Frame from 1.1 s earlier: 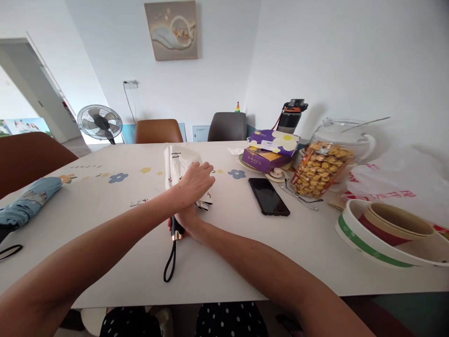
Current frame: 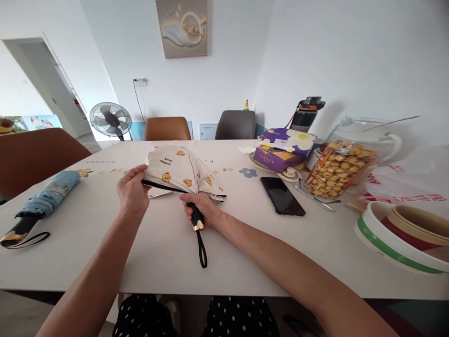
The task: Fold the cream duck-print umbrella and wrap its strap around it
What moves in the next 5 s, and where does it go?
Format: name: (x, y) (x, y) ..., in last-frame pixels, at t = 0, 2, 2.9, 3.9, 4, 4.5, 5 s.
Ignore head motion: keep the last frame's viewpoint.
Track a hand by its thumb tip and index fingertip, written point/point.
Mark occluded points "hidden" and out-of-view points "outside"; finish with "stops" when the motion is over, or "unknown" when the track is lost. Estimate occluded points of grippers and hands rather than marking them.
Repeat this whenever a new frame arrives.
left hand: (147, 172)/(145, 167) (143, 165)/(141, 162) (138, 150)/(134, 156) (135, 164)/(138, 158) (134, 164)/(139, 157) (125, 173)/(127, 167) (128, 159)/(128, 160)

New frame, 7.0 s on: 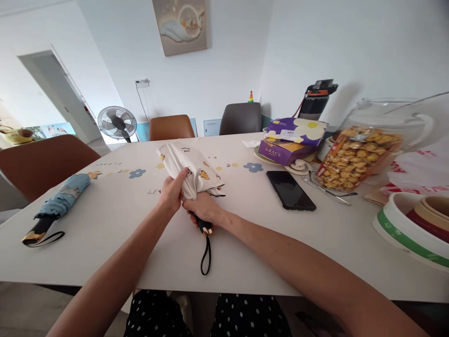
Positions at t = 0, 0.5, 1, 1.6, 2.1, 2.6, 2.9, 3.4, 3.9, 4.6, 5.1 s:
cream duck-print umbrella: (187, 178) (179, 185) (184, 189) (189, 178) (186, 177) (191, 189) (192, 186) (187, 186) (182, 185) stops
left hand: (189, 167)/(190, 171) (177, 171)/(183, 171) unknown
right hand: (187, 208)/(189, 208) (174, 210)/(175, 205) (176, 210)/(180, 211) (183, 205)/(186, 205) (180, 209)/(185, 209) (177, 207)/(185, 210) (180, 202)/(185, 203) (193, 180)/(187, 201) (178, 204)/(186, 206) (175, 203)/(184, 207) (178, 197)/(186, 208)

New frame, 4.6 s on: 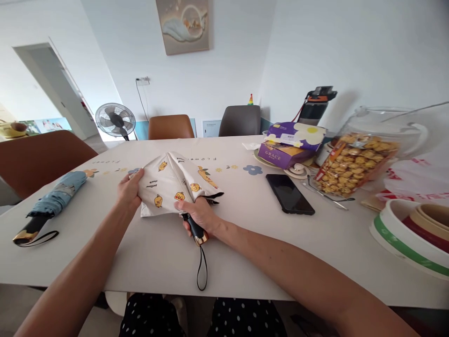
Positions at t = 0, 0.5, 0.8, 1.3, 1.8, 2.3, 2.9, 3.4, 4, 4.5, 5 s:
cream duck-print umbrella: (180, 188) (180, 188) (180, 188) (181, 188) (185, 185) (181, 188) (177, 185) (176, 190) (196, 182) stops
left hand: (146, 170)/(141, 175) (145, 172)/(143, 173) (143, 173)/(142, 176) (148, 180)/(144, 179) (187, 177)/(180, 174) (174, 169)/(178, 167) (167, 167)/(171, 165) (148, 163)/(156, 164) (155, 173)/(157, 173) (159, 175)/(160, 175) (170, 174)/(170, 175)
right hand: (175, 204)/(183, 209) (178, 198)/(185, 209) (178, 197)/(184, 209) (178, 198)/(184, 209) (175, 207)/(183, 209) (177, 219)/(181, 214) (170, 217)/(172, 216) (172, 220)/(176, 215) (184, 201)/(188, 207) stops

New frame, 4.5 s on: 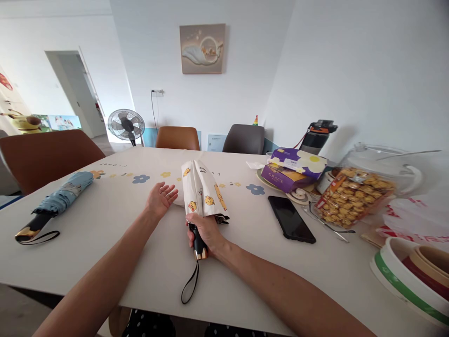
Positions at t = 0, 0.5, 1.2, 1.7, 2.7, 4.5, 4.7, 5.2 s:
left hand: (166, 184)/(167, 185) (177, 186)/(177, 187) (227, 218)/(234, 210) (220, 205)/(227, 204) unknown

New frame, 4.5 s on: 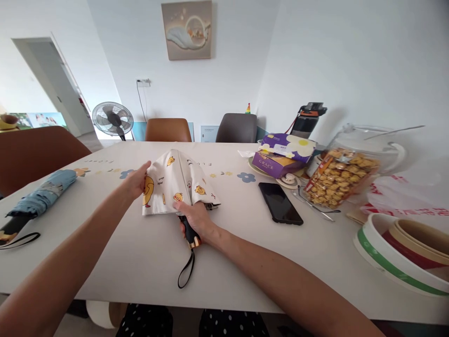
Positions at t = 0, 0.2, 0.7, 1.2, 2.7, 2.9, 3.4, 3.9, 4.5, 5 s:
right hand: (174, 203)/(180, 209) (173, 204)/(179, 209) (174, 203)/(180, 211) (177, 197)/(182, 211) (165, 212)/(169, 210) (163, 213)/(166, 205) (165, 221)/(170, 222) (171, 213)/(175, 220) (175, 207)/(179, 214) unknown

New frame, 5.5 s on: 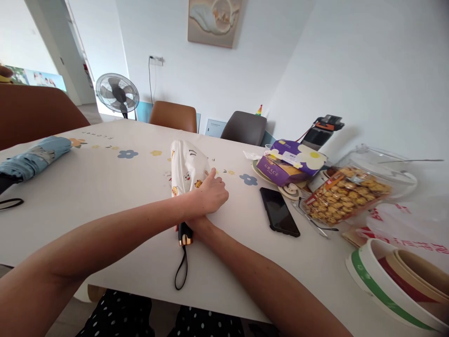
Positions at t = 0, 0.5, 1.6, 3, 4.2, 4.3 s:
left hand: (230, 198)/(224, 199) (215, 175)/(221, 178) (133, 169)/(144, 162) (150, 171)/(157, 161) (156, 161)/(156, 163) (155, 160)/(157, 157)

